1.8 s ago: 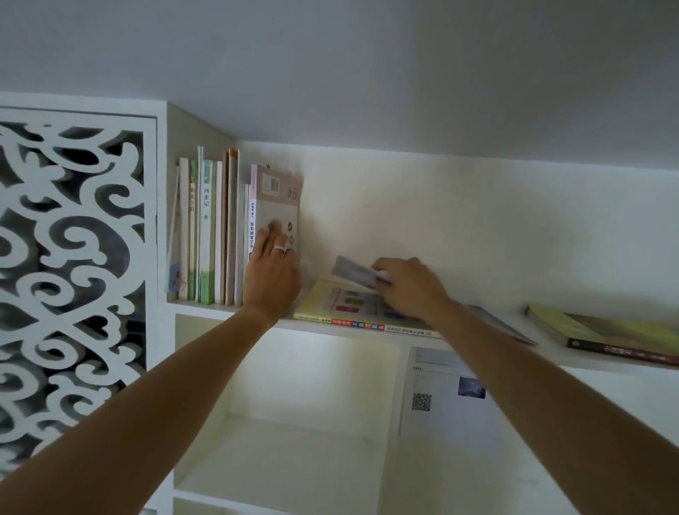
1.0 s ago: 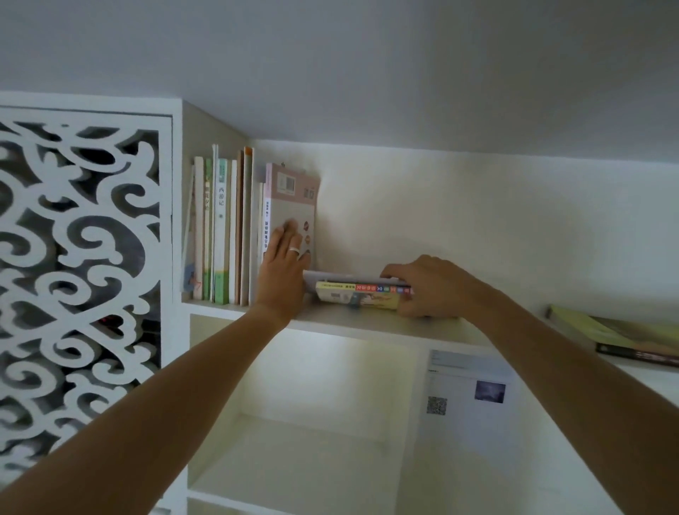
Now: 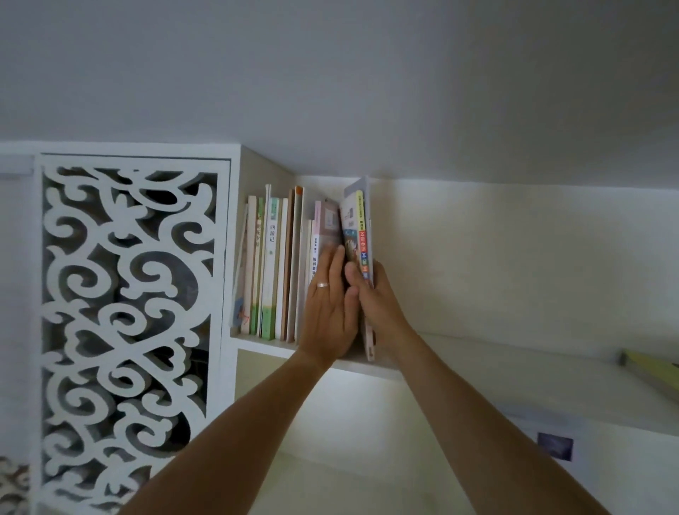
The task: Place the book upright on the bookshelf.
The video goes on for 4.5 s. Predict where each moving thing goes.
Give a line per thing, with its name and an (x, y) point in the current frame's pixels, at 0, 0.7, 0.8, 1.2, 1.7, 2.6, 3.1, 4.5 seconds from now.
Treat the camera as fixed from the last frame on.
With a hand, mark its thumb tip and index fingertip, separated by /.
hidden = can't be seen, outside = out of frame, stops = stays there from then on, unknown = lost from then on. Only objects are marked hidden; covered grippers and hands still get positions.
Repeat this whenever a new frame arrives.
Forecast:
bundle of tall thin books with a yellow multicolored spine: (362, 260) (332, 257) (331, 252) (333, 250) (327, 260) stops
yellow-green book with a dark spine: (656, 372) (656, 372) (656, 372) (656, 372) (656, 372) outside (511, 374) (351, 263)
left hand: (353, 281)/(337, 250) (355, 287)/(362, 259) (351, 299)/(352, 293) (343, 296)/(342, 276) (354, 311)/(350, 286) (374, 322)/(351, 289) (379, 315)/(356, 284) (314, 284)/(311, 263)
right hand: (347, 260)/(350, 254) (334, 342)/(346, 290) (319, 337)/(340, 292) (322, 342)/(344, 293) (404, 338)/(402, 319) (527, 373)/(550, 370) (484, 404)/(466, 342) (306, 323)/(349, 253)

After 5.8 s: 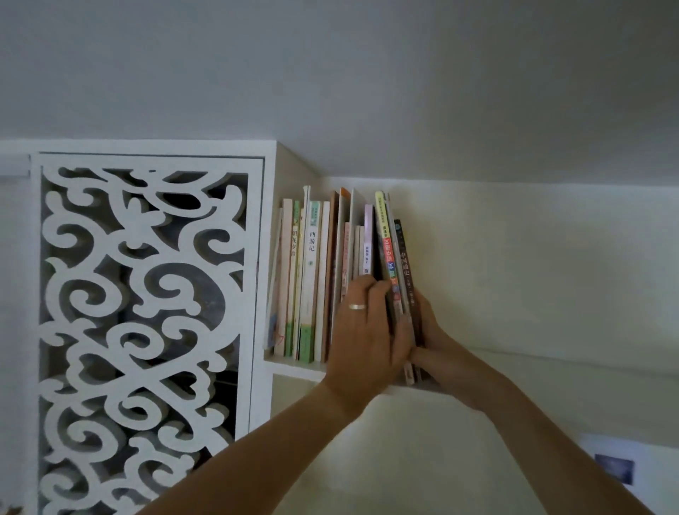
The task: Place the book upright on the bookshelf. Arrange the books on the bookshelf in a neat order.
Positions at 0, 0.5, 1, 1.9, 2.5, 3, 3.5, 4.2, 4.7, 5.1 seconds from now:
bundle of tall thin books with a yellow multicolored spine: (395, 276) (388, 269) (373, 265) (383, 264) (393, 261) (337, 275) (229, 267) (236, 281) (243, 288) (259, 284)
yellow-green book with a dark spine: (406, 281) (403, 281) (404, 282) (403, 274) (407, 289) (388, 276) (396, 301) (396, 301) (413, 296) (412, 298)
peach-pink book: (283, 276) (283, 276) (283, 276) (283, 276) (283, 276) (283, 276) (283, 276) (283, 276) (298, 275) (294, 276)
pair of books with green-white and cream spines: (295, 278) (295, 278) (295, 278) (295, 278) (295, 278) (295, 278) (295, 278) (295, 278) (315, 269) (309, 269)
thin green-covered booklets: hidden hidden hidden hidden hidden hidden hidden hidden (355, 317) (362, 268)
lilac and white book: (367, 250) (367, 250) (367, 250) (367, 250) (367, 250) (367, 250) (367, 250) (367, 250) (387, 292) (398, 293)
left hand: (398, 307)/(388, 284) (405, 311)/(379, 276) (404, 312)/(378, 282) (404, 281)/(383, 264) (392, 297)/(364, 230) (322, 312)/(301, 238) (202, 304)/(181, 218) (212, 312)/(188, 228) (221, 323)/(201, 247) (241, 318)/(214, 235)
right hand: (382, 333)/(401, 276) (410, 312)/(405, 283) (408, 312)/(406, 280) (417, 307)/(404, 288) (413, 311)/(399, 298) (386, 296)/(409, 270) (267, 286)/(367, 251) (268, 294)/(358, 249) (298, 300)/(384, 250) (314, 299)/(375, 247)

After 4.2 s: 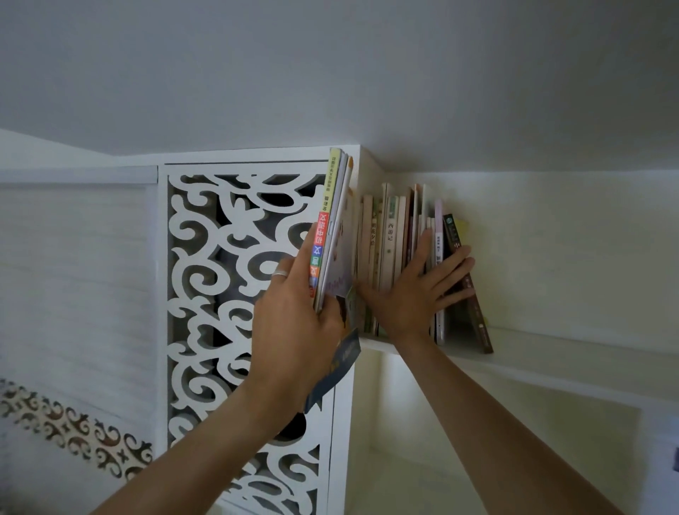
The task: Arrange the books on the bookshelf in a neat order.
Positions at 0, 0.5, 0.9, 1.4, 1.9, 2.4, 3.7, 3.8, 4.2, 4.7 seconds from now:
bundle of tall thin books with a yellow multicolored spine: (333, 265) (340, 270) (357, 267) (364, 252) (367, 255) (352, 247) (383, 235) (376, 234) (386, 232) (372, 252)
yellow-green book with a dark spine: (469, 287) (487, 281) (487, 283) (492, 281) (492, 281) (492, 281) (492, 281) (492, 281) (492, 281) (499, 250)
peach-pink book: (365, 250) (385, 261) (390, 260) (402, 255) stops
pair of books with green-white and cream spines: (376, 252) (401, 255) (406, 254) (421, 258) stops
thin green-covered booklets: hidden (458, 290) (466, 251) (478, 250) (478, 250) (478, 250) (478, 250) (478, 250) (478, 250) hidden
lilac and white book: (439, 260) (467, 276) (476, 277) (480, 278) (480, 278) (480, 278) (480, 278) (480, 278) (480, 278) (488, 241)
left hand: (329, 288)/(313, 223) (334, 297)/(320, 237) (351, 293)/(332, 227) (362, 281)/(344, 216) (350, 270)/(334, 214) (339, 268)/(324, 201) (377, 267)/(365, 233) (373, 264)/(358, 230) (378, 263)/(363, 230) (400, 281)/(395, 252)
right hand: (352, 278)/(431, 239) (376, 284)/(457, 239) (391, 283)/(449, 237) (391, 279)/(432, 236) (395, 283)/(430, 237) (399, 289)/(383, 254) (383, 286)/(418, 243) (383, 289)/(418, 244) (396, 286)/(424, 246) (431, 287)/(487, 252)

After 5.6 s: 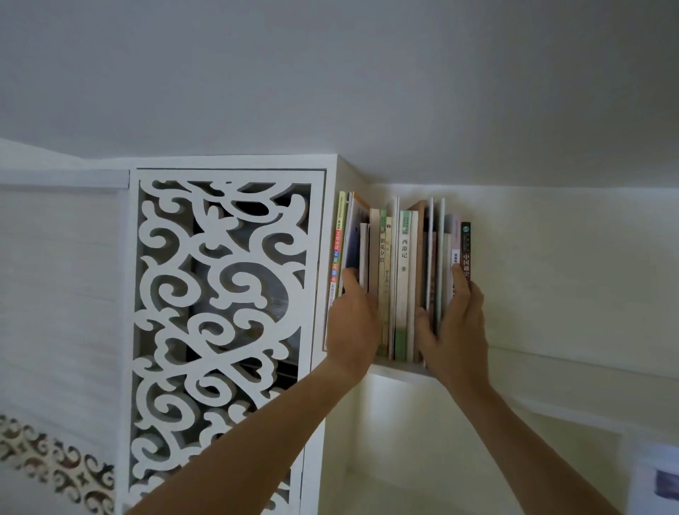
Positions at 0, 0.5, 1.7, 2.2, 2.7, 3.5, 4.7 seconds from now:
yellow-green book with a dark spine: (467, 265) (470, 234) (490, 289) (479, 287) (478, 288) (482, 287) (486, 285)
thin pale blue booklet: (363, 260) (570, 248) (524, 286) (499, 281) (496, 280) (506, 279) (501, 273)
peach-pink book: (373, 265) (373, 265) (373, 265) (373, 265) (382, 266) (406, 270) (381, 238)
thin green-covered booklets: hidden hidden (467, 295) (454, 292) (453, 291) (458, 291) (462, 288)
lilac and white book: (456, 255) hidden (467, 288) (461, 287) (462, 287) (464, 287) (471, 286)
left hand: (373, 286)/(361, 274) (478, 273)/(471, 245) (432, 316)/(425, 292) (393, 297)/(360, 275) (393, 300)/(370, 286) (444, 292)/(402, 252) (379, 253)/(378, 258)
right hand: (418, 310)/(458, 269) (497, 292)/(466, 291) (452, 338)/(466, 308) (441, 341)/(461, 301) (442, 340)/(462, 299) (444, 342)/(461, 305) (449, 343)/(462, 308)

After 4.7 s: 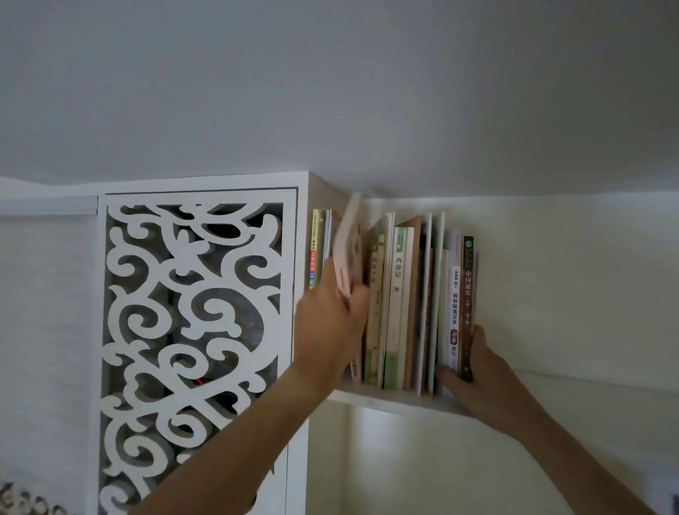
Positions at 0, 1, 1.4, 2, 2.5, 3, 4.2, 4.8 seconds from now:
yellow-green book with a dark spine: (468, 305) (465, 303) (443, 305) (427, 306) (511, 296) (486, 306) (440, 305) (428, 292)
thin pale blue booklet: (476, 297) (474, 295) (450, 297) (435, 301) (524, 287) (497, 295) (448, 294) (446, 294)
peach-pink book: (348, 260) (346, 275) (328, 267) (340, 233) (393, 275) (431, 276) (392, 279) (392, 279)
pair of books with green-white and cream spines: (375, 303) (358, 282) (341, 275) (378, 256) (427, 290) (451, 281) (403, 276) (403, 276)
thin green-covered booklets: (445, 308) (441, 305) (420, 307) hidden hidden (392, 278) (388, 266) (512, 295)
lilac and white book: (456, 304) (453, 300) (429, 303) (418, 307) (500, 298) (487, 305) (436, 300) (422, 285)
left hand: (355, 274)/(355, 279) (369, 321)/(344, 284) (344, 324)/(320, 292) (372, 328)/(333, 264) (420, 334)/(393, 299) (451, 306)/(423, 285) (408, 285)/(387, 260) (435, 237)/(446, 246)
right hand: (437, 367)/(449, 327) (432, 362)/(446, 319) (408, 363)/(431, 315) (415, 344)/(425, 322) (468, 345)/(508, 325) (454, 345)/(475, 306) (423, 342)/(441, 316) (465, 371)/(462, 369)

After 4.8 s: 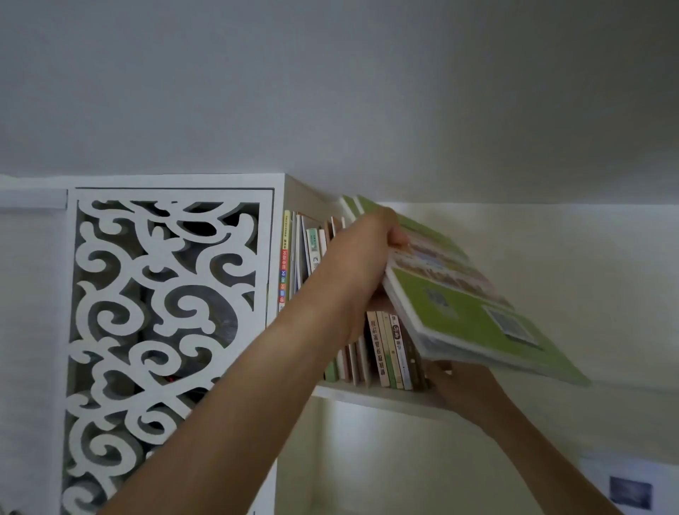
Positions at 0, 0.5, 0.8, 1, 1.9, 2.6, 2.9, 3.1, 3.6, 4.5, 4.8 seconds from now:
thin pale blue booklet: (410, 292) (407, 291) (407, 291) (407, 291) (407, 291) (414, 305) (417, 308) (434, 297) (417, 345) (411, 285) (420, 272)
thin green-covered booklets: (462, 292) (500, 301) (503, 302) (498, 300) (419, 321) (429, 309) (430, 304) (448, 292) (432, 347) (431, 287) (459, 281)
left hand: (396, 239)/(406, 248) (475, 298)/(481, 304) (474, 296)/(496, 308) (468, 300)/(517, 309) (418, 350)/(406, 305) (417, 350)/(401, 319) (419, 348)/(401, 321) (419, 352)/(404, 318) (457, 411)/(421, 310) (431, 285)/(419, 294) (432, 288)/(433, 290)
right hand: (427, 365)/(425, 363) (467, 337)/(517, 298) (480, 329)/(518, 291) (515, 310)/(506, 289) (423, 295)/(423, 304) (411, 306)/(431, 270) (422, 343)/(440, 290) (435, 314)/(450, 283) (435, 283)/(419, 305) (412, 391)/(420, 357) (438, 285)/(461, 287)

